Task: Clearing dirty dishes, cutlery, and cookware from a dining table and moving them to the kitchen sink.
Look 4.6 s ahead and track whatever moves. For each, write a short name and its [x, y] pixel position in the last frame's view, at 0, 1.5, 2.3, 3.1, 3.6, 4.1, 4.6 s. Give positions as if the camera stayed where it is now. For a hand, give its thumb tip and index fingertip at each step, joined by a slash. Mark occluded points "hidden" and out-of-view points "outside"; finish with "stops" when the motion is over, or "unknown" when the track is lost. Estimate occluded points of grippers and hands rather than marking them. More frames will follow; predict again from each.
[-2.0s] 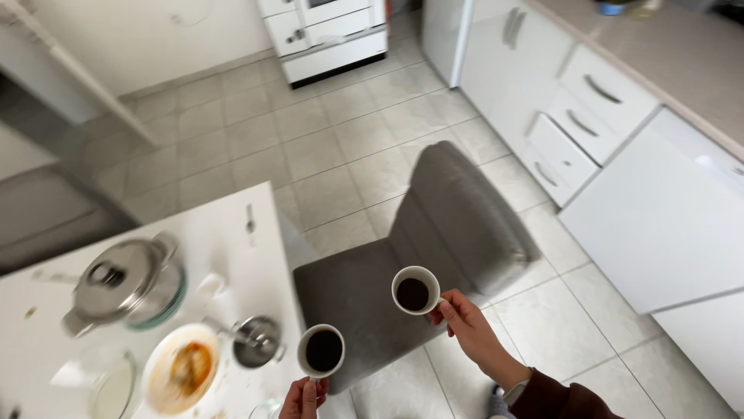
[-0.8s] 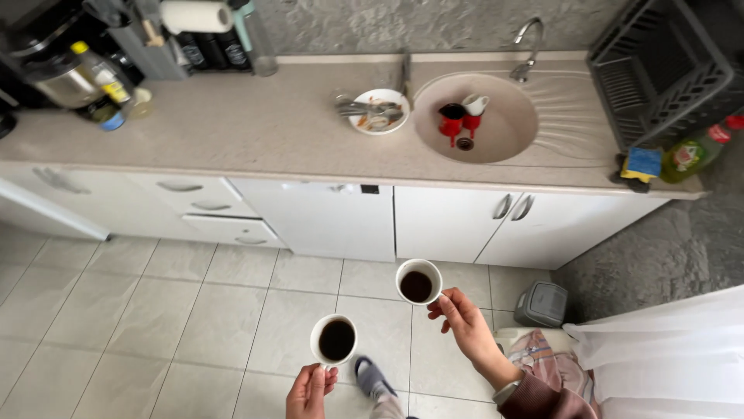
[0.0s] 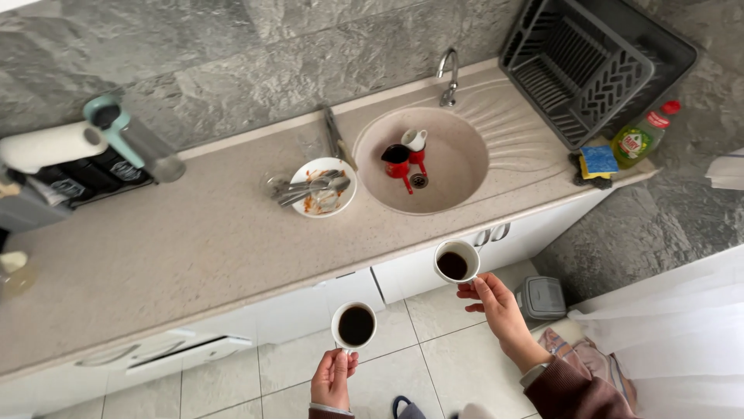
small white cup of black coffee: [456, 262] [440, 164] [432, 142] stops
small white cup of black coffee: [353, 326] [380, 249] [396, 224] [440, 166] [449, 168] [449, 156] [449, 156]
left hand: [342, 354]/[350, 356] [375, 263]/[383, 267] [388, 245]/[396, 249] [403, 215]/[406, 216] [383, 237]/[391, 236] [367, 243]/[376, 241] [297, 335]/[297, 330]
right hand: [478, 278]/[468, 286] [448, 175]/[445, 180] [433, 160]/[431, 157] [444, 186]/[434, 158] [454, 181]/[447, 159] [418, 177]/[414, 171] [387, 373]/[371, 362]

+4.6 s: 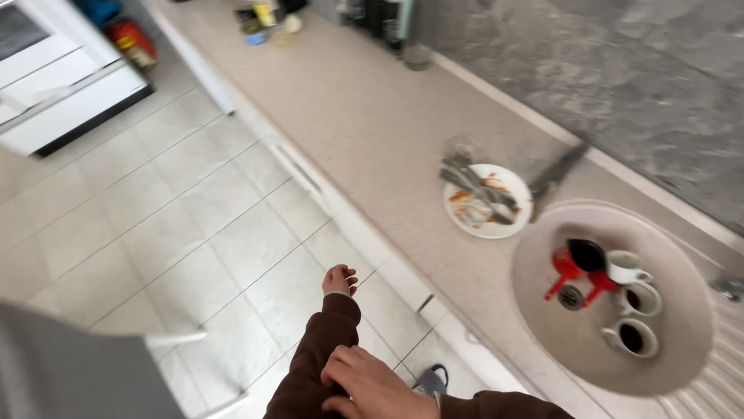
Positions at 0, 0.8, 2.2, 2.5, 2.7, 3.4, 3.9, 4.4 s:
left hand: [340, 271]/[344, 269] outside outside unknown
right hand: [323, 408]/[328, 383] outside outside outside outside outside outside outside

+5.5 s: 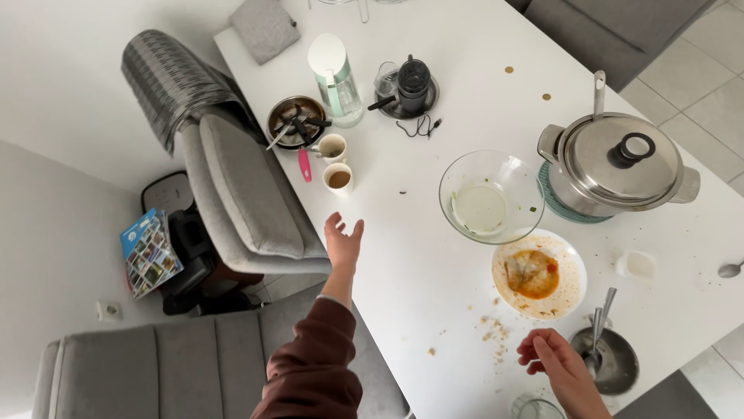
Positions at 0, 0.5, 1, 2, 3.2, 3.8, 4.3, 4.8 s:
cream mug of milky coffee: [338, 179] [337, 178] [352, 183] [436, 274] [504, 299] [562, 338] outside outside
cream mug with two spoons: [331, 149] [331, 149] [331, 149] [331, 149] [340, 150] [425, 221] outside outside
left hand: [359, 221]/[338, 214] [355, 182]/[320, 175] [367, 191]/[340, 171] [416, 284]/[425, 228] [358, 151]/[328, 153] [443, 238]/[410, 204] outside/[594, 390] outside
right hand: [538, 337]/[525, 345] [543, 340]/[529, 343] [513, 308]/[501, 316] [462, 283]/[459, 299] [526, 317]/[511, 327] [586, 372]/[563, 374] outside outside

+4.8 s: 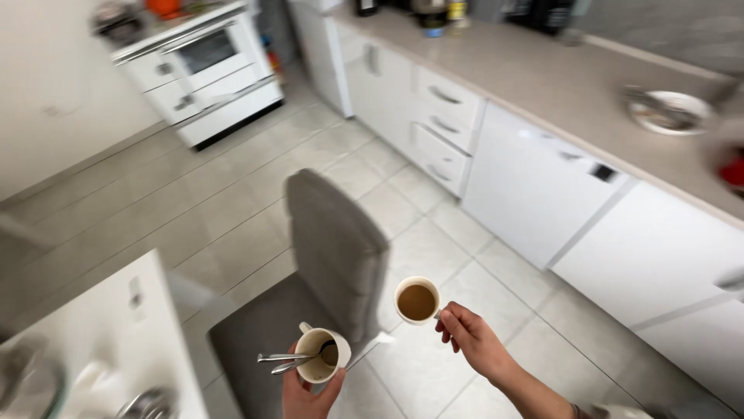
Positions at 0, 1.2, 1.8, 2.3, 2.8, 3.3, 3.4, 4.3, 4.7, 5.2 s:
cream mug of milky coffee: [416, 300] [672, 155] [735, 134] outside [730, 154] [727, 153] [733, 148] stops
cream mug with two spoons: [321, 354] [535, 169] [562, 152] [615, 130] [619, 120] [619, 120] [620, 123] [723, 124] [727, 146] [718, 168]
left hand: [342, 372]/[305, 341] [535, 195]/[523, 166] [562, 174]/[546, 149] [617, 150]/[593, 130] [622, 140]/[596, 122] [625, 142]/[597, 120] [626, 145]/[601, 123] [726, 129]/[731, 116] [709, 127]/[716, 113] [665, 127]/[669, 127]
right hand: [444, 313]/[441, 332] [671, 196]/[649, 206] [732, 171]/[710, 180] outside/[738, 169] [712, 182]/[701, 184] [709, 179]/[702, 182] [713, 175]/[712, 181] [722, 127]/[718, 134] outside/[736, 154] [731, 178]/[718, 186]

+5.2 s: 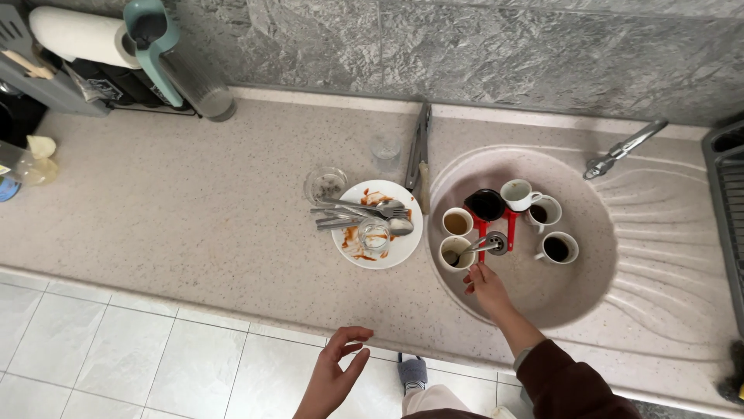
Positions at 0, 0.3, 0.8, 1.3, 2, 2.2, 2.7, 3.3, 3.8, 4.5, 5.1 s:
left hand: [366, 349]/[372, 337] [350, 357]/[356, 345] [338, 362]/[343, 350] [324, 376]/[332, 366] outside outside outside outside outside outside outside
right hand: [473, 266]/[467, 277] [467, 265]/[460, 274] [467, 266]/[459, 269] [453, 268]/[446, 264] [278, 388]/[269, 398] outside outside outside outside outside outside

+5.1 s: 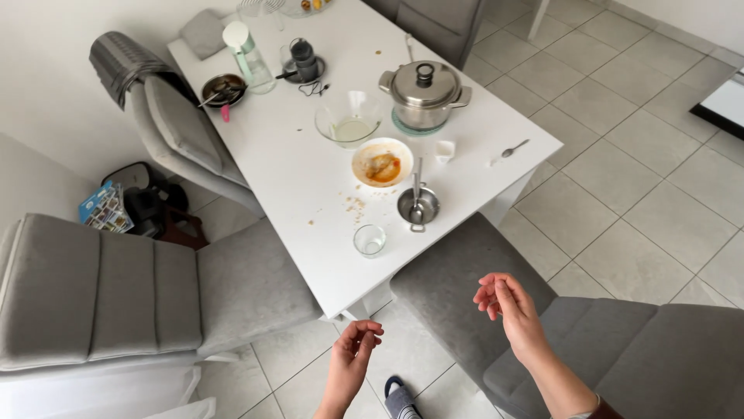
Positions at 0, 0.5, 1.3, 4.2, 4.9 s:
steel pot with lid and ladle: [423, 94] [423, 94] [423, 94] [521, 197] [701, 414]
left hand: [371, 334]/[381, 331] [333, 318]/[342, 315] [320, 241]/[329, 239] [418, 207]/[424, 186] [569, 286]/[578, 293]
right hand: [499, 282]/[481, 286] [448, 255]/[434, 262] [472, 134]/[459, 139] [617, 230]/[593, 222] outside

